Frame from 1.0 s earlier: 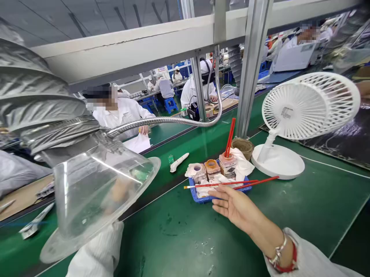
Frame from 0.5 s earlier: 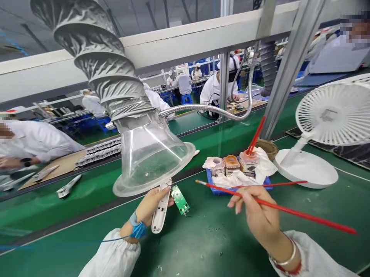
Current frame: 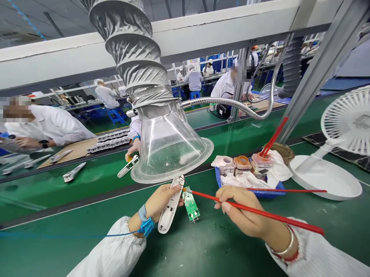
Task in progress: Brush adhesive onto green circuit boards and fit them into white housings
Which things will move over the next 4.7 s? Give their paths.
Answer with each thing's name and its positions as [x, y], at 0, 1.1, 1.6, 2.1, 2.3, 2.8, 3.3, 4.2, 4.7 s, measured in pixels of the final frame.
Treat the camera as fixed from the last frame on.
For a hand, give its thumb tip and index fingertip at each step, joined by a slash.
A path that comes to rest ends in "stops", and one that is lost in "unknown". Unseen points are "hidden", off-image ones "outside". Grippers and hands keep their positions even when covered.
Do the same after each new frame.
long red brush: [254, 211] [267, 194] [279, 197] [278, 203] [272, 210] [274, 222] [273, 224] [275, 227] [276, 227]
white housing with green circuit board: [172, 204] hidden hidden hidden [127, 170] [127, 170] hidden hidden hidden
white housing with green circuit board: [188, 157] [188, 157] [172, 168] [155, 181] [163, 199] [171, 212] [168, 220] [173, 215] [173, 215]
right hand: [226, 203]/[223, 208] [239, 186]/[236, 193] [247, 186]/[242, 184] [248, 195]/[241, 194] [253, 205]/[253, 204] [254, 218]/[250, 226] [275, 227]/[271, 237] [276, 230]/[272, 241] [278, 229]/[272, 238]

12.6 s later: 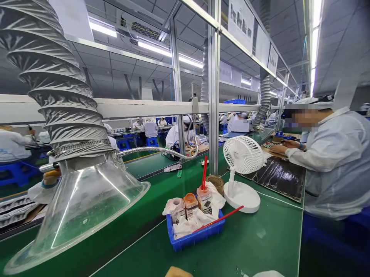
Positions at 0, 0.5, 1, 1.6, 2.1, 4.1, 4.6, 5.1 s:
long red brush: hidden outside [213, 183] [176, 184] [189, 186] hidden hidden [232, 237]
white housing with green circuit board: [172, 168] [172, 168] [172, 168] hidden hidden [130, 188] [121, 216] outside

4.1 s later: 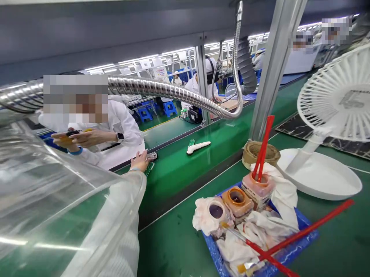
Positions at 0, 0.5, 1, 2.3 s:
white housing with green circuit board: [148, 157] [136, 193] outside hidden

